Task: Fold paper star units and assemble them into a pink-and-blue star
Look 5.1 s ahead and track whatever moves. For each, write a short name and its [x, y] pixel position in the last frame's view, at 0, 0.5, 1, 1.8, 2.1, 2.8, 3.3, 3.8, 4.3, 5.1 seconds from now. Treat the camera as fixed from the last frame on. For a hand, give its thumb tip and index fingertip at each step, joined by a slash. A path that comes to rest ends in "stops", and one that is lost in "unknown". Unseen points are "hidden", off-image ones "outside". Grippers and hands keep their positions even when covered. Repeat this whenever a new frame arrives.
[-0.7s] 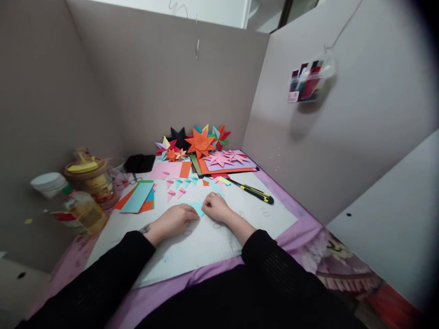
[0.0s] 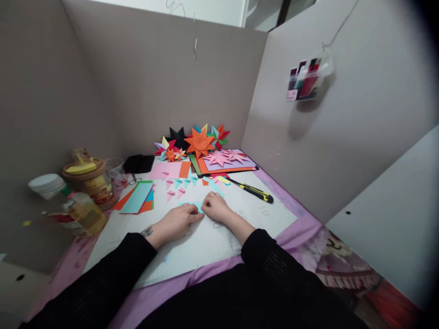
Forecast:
left hand: [190, 220]/[205, 217] [190, 221]/[204, 218] [190, 221]/[204, 218] [191, 220]/[204, 218] [181, 209]/[192, 211] [182, 210]/[187, 211] [193, 213]/[195, 215] [194, 216]/[198, 218] [193, 223]/[202, 223] unknown
right hand: [204, 205]/[204, 208] [204, 205]/[203, 208] [204, 205]/[203, 208] [211, 201]/[208, 199] [212, 212]/[202, 213] [210, 213]/[200, 215] [208, 215]/[198, 216] [201, 209]/[200, 207] stops

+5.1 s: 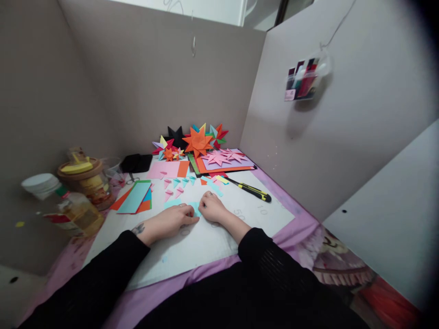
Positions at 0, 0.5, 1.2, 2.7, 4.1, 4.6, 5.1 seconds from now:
right hand: [201, 206]/[200, 208] [201, 205]/[200, 207] [201, 206]/[200, 206] [204, 206]/[206, 199] [212, 213]/[205, 213] [205, 218]/[195, 219] [202, 221]/[194, 222]

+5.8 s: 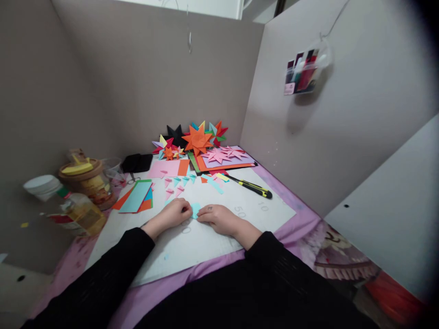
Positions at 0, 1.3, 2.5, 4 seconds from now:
left hand: [190, 212]/[190, 215] [188, 213]/[188, 213] [195, 209]/[194, 201] [194, 208]/[196, 211]
right hand: [204, 220]/[197, 223] [203, 222]/[190, 221] [208, 212]/[198, 212] [204, 209]/[198, 210]

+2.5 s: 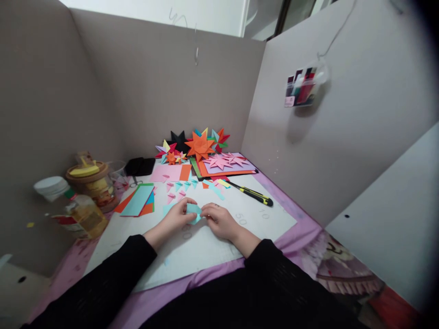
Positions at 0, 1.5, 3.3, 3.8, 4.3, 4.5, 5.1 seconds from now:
small light blue origami paper: [194, 212] hidden hidden hidden [202, 190] [201, 189] [202, 192]
left hand: [197, 215]/[196, 206] [196, 214]/[198, 217] unknown

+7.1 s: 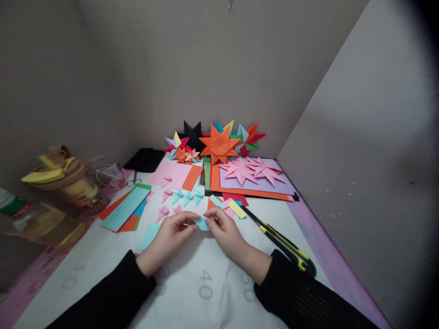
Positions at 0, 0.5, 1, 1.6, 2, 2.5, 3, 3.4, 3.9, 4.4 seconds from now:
small light blue origami paper: [202, 223] [202, 224] [205, 221] [203, 222] [204, 221] [203, 220] stops
left hand: [196, 225]/[200, 218] [197, 225]/[201, 219] [196, 220]/[199, 217] [194, 219]/[198, 220] [196, 221]/[196, 224] [193, 217]/[195, 215] [193, 223]/[194, 220] [193, 223]/[192, 222] [194, 223]/[192, 222] [195, 222]/[191, 226]
right hand: [208, 220]/[205, 217] [208, 221]/[205, 218] [206, 228]/[205, 216] [206, 225]/[206, 213] [207, 220]/[208, 221] [216, 223]/[207, 220] [209, 220]/[207, 220] [207, 222]/[209, 221] [208, 220]/[214, 221] [208, 220]/[219, 223]

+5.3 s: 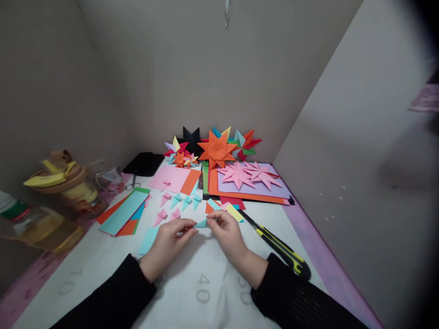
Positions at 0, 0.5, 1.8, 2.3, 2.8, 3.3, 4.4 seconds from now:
small light blue origami paper: [202, 224] [201, 225] [200, 230] [203, 231] [200, 228] [199, 233] [198, 234]
left hand: [195, 230]/[196, 227] [192, 226]/[195, 224] [196, 230]/[196, 236] [196, 231]/[197, 238] [193, 226]/[195, 224] [190, 223]/[196, 218] [195, 235]/[196, 225]
right hand: [208, 220]/[208, 219] [208, 221]/[207, 222] [203, 231]/[204, 236] [206, 224]/[208, 230] [208, 220]/[206, 222] [207, 228]/[203, 224] [204, 228]/[206, 217]

